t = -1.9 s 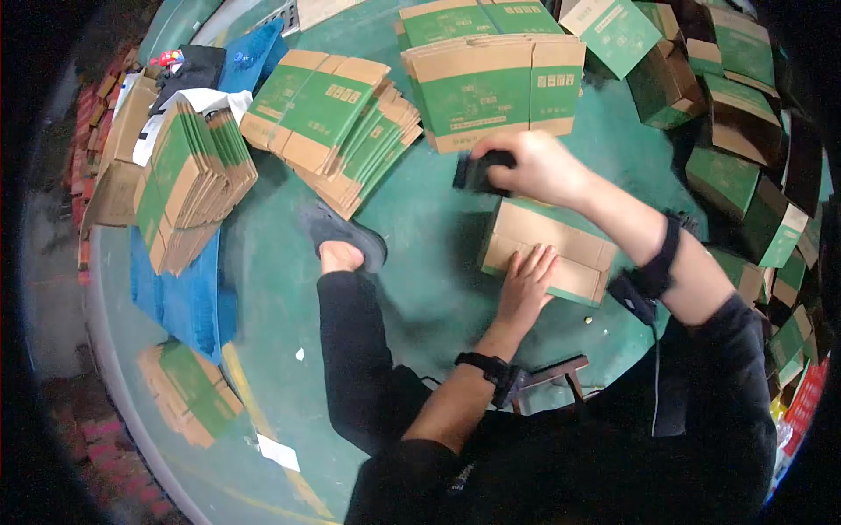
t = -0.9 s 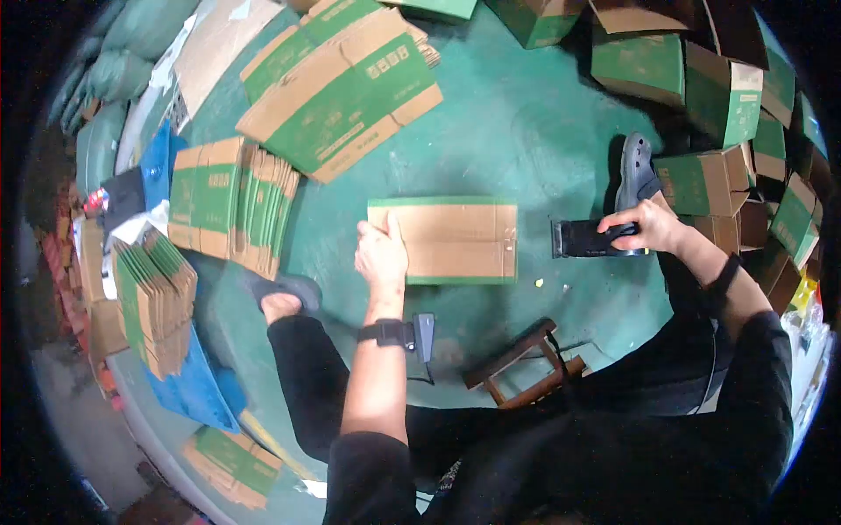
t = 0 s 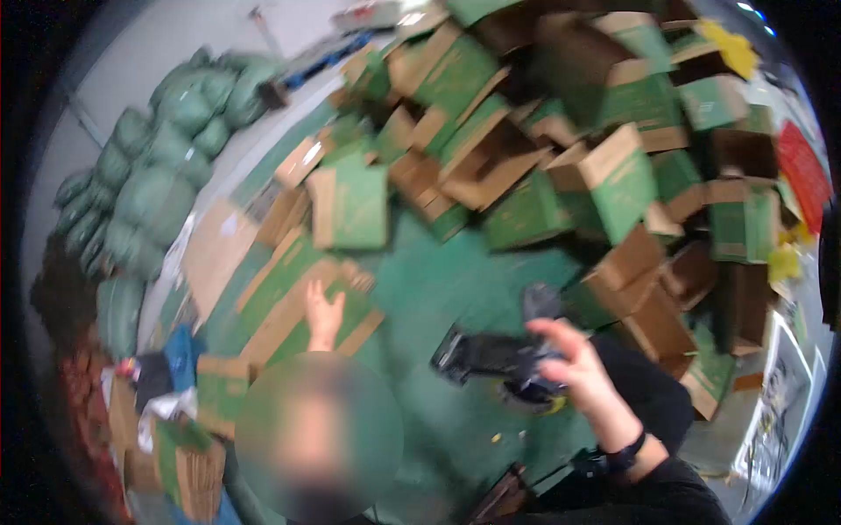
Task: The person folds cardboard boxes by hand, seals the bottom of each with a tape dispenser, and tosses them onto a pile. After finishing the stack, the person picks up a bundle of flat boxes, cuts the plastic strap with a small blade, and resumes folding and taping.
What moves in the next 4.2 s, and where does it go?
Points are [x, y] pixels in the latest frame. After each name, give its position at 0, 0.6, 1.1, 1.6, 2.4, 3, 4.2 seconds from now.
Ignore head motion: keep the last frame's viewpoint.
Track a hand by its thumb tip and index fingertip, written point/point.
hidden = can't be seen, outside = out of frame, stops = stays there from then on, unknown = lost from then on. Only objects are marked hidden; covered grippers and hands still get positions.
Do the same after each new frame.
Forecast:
black tape dispenser with yellow roll: [499, 364] [434, 355] [405, 399] [417, 369] [337, 424] [374, 392] [355, 409]
green and brown cardboard box: [313, 318] [314, 325] [384, 434] [405, 433] [409, 435] [388, 451] [425, 420]
left hand: [342, 292]/[316, 273] [306, 362]/[288, 343] [371, 451]/[369, 444] [326, 448]/[314, 446] [396, 455]/[391, 441] [344, 455]/[323, 442] [402, 470]/[379, 448]
right hand: [551, 357]/[535, 327] [438, 385]/[432, 380] [428, 446]/[430, 420] [419, 421]/[437, 397] [362, 432]/[355, 424] [399, 427]/[399, 415] [377, 428]/[358, 419]

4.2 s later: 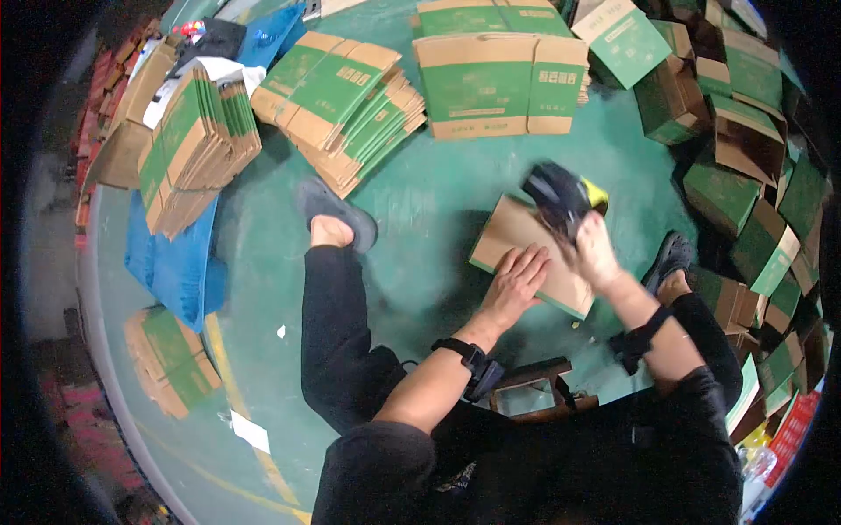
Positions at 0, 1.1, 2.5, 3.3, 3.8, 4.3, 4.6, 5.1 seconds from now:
black tape dispenser with yellow roll: [565, 199] [616, 293] [790, 309] [733, 257] [745, 276] [729, 260] [660, 221] [643, 247]
green and brown cardboard box: [532, 259] [529, 264] hidden [761, 337] stops
green and brown cardboard box: [499, 85] [499, 85] [499, 85] [530, 81] [530, 87] [518, 76] [548, 255] [546, 266]
left hand: [539, 303]/[549, 261] [540, 219]/[511, 196] [594, 100]/[591, 65] [517, 98]/[534, 58] [523, 106]/[533, 67] [516, 119]/[515, 102] [554, 255]/[558, 247] [502, 230]/[483, 206]
right hand: [564, 238]/[563, 213] [644, 319]/[639, 295] [788, 351]/[786, 315] [732, 282]/[715, 269] [742, 300]/[725, 286] [715, 290]/[702, 278] [638, 291]/[657, 266] [626, 291]/[618, 268]

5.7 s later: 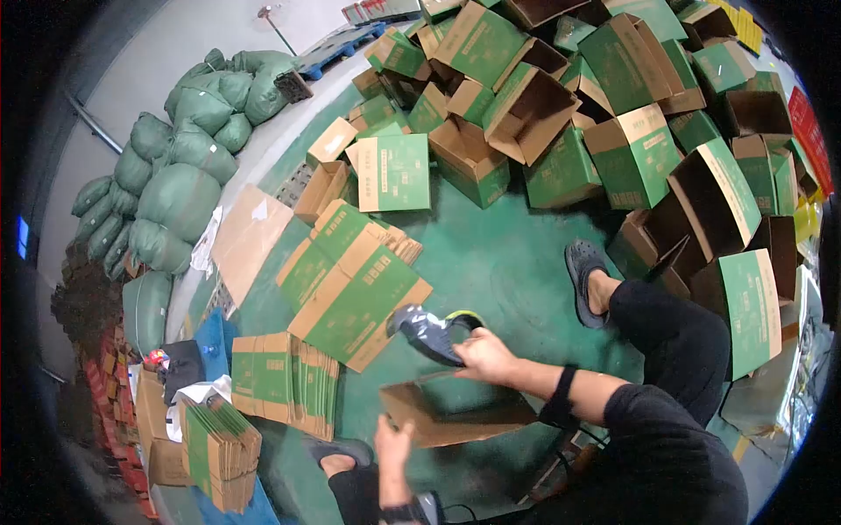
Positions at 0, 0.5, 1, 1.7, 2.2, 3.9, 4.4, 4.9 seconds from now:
black tape dispenser with yellow roll: [434, 333] [401, 381] [448, 370] [451, 375] [346, 422] [643, 273] [582, 265] [493, 274]
green and brown cardboard box: [457, 409] [465, 399] [456, 421] [436, 409] [438, 416] [576, 165] hidden hidden
green and brown cardboard box: [361, 308] [361, 308] [361, 308] [361, 308] [361, 308] [361, 308] [363, 300] [434, 385]
left hand: [404, 421]/[389, 412] [495, 412]/[454, 395] [420, 432]/[403, 425] [464, 432]/[435, 409] [469, 437]/[447, 415] [477, 135]/[439, 109] [334, 302]/[309, 281] [405, 402]/[405, 395]
right hand: [459, 378]/[465, 359] [435, 384]/[425, 376] [475, 381]/[471, 373] [448, 395]/[433, 383] [340, 427]/[335, 412] [643, 262]/[640, 247] [624, 265]/[588, 269] [502, 335]/[510, 303]

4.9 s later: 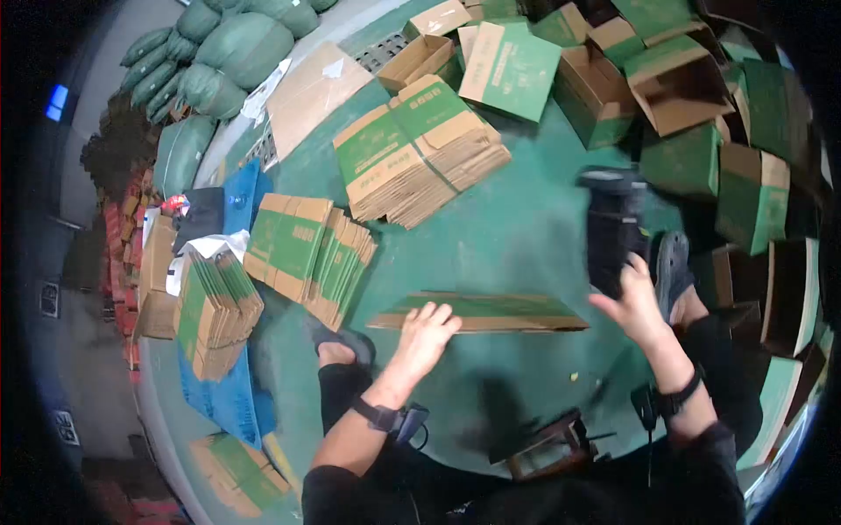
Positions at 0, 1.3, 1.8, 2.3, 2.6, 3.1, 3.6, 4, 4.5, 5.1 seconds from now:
black tape dispenser with yellow roll: [612, 230] [541, 230] [494, 221] [508, 271] [515, 310] [398, 272] [418, 321] [578, 356] [598, 344] [648, 372]
green and brown cardboard box: [476, 312] [493, 322] [485, 339] [502, 331] [492, 333] [498, 330] [496, 335] [498, 335] [537, 324] [742, 368]
left hand: [448, 328]/[452, 321] [447, 322]/[429, 303] [526, 360]/[486, 323] [459, 303]/[435, 288] [469, 328]/[441, 305] [501, 371]/[495, 337] [493, 368]/[496, 343] [503, 368]/[493, 345] [483, 293]/[456, 297] [568, 240]/[539, 239]
right hand: [593, 303]/[614, 271] [514, 289]/[527, 274] [504, 290]/[517, 277] [505, 328]/[499, 309] [497, 334]/[484, 311] [417, 291]/[409, 250] [389, 309]/[405, 299] [605, 370]/[597, 355] [585, 333]/[589, 333] [638, 349]/[634, 334]

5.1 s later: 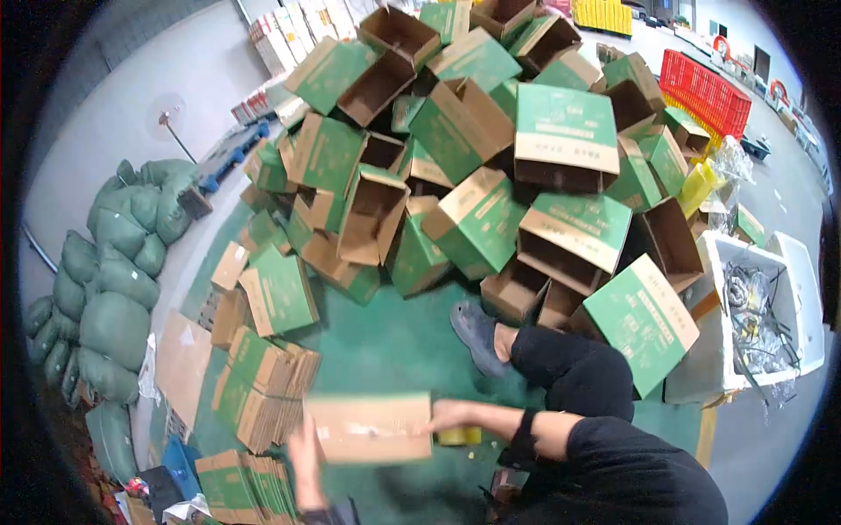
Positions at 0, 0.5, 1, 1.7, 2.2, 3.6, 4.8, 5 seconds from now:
black tape dispenser with yellow roll: [456, 430] [500, 365] [540, 463] [418, 404] [373, 378] [321, 430] [405, 413] [405, 413]
green and brown cardboard box: [368, 428] outside hidden hidden hidden hidden hidden hidden
small wooden stool: [502, 488] hidden hidden [498, 503] [443, 512] outside stops
left hand: [309, 413]/[310, 417] [366, 387]/[361, 378] [454, 497]/[449, 489] [494, 523]/[500, 520] outside [208, 519]/[209, 518] [215, 494]/[217, 499] [200, 495]/[200, 500]
right hand: [416, 430]/[428, 417] [515, 350]/[495, 320] [587, 450]/[549, 402] [436, 388]/[440, 351] [361, 356]/[395, 341] [328, 438]/[317, 416] [310, 488]/[318, 491] [302, 490]/[299, 495]

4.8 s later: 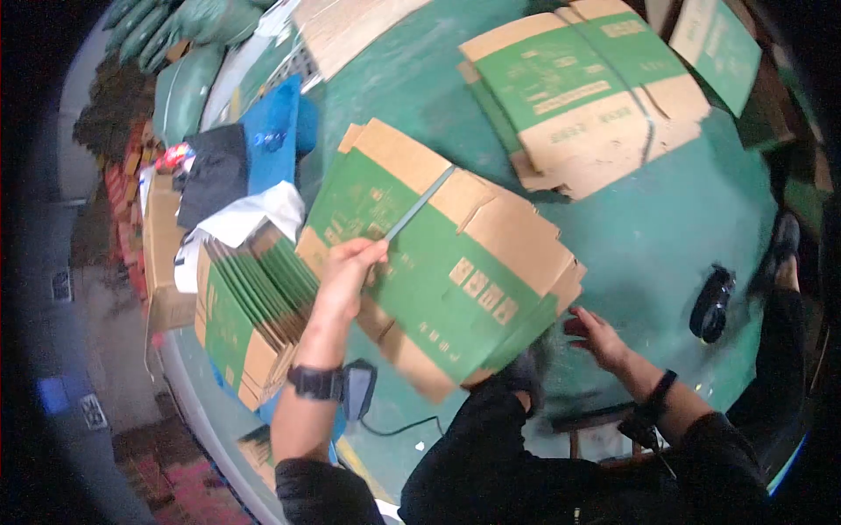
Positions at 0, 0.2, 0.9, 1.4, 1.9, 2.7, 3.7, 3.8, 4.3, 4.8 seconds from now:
strapped bundle of flat boxes: [440, 256] [447, 272] [741, 351] [615, 262] [585, 254] [612, 217] [603, 230] stops
left hand: [383, 243]/[383, 256] [416, 307]/[406, 329] unknown
right hand: [582, 311]/[570, 311] [588, 322]/[565, 318] [772, 409]/[766, 388] [683, 354]/[676, 330] [743, 231]/[733, 210] [730, 232]/[719, 210] [711, 308]/[712, 300] [676, 321]/[674, 311] [619, 338]/[616, 316] [608, 331]/[604, 312]

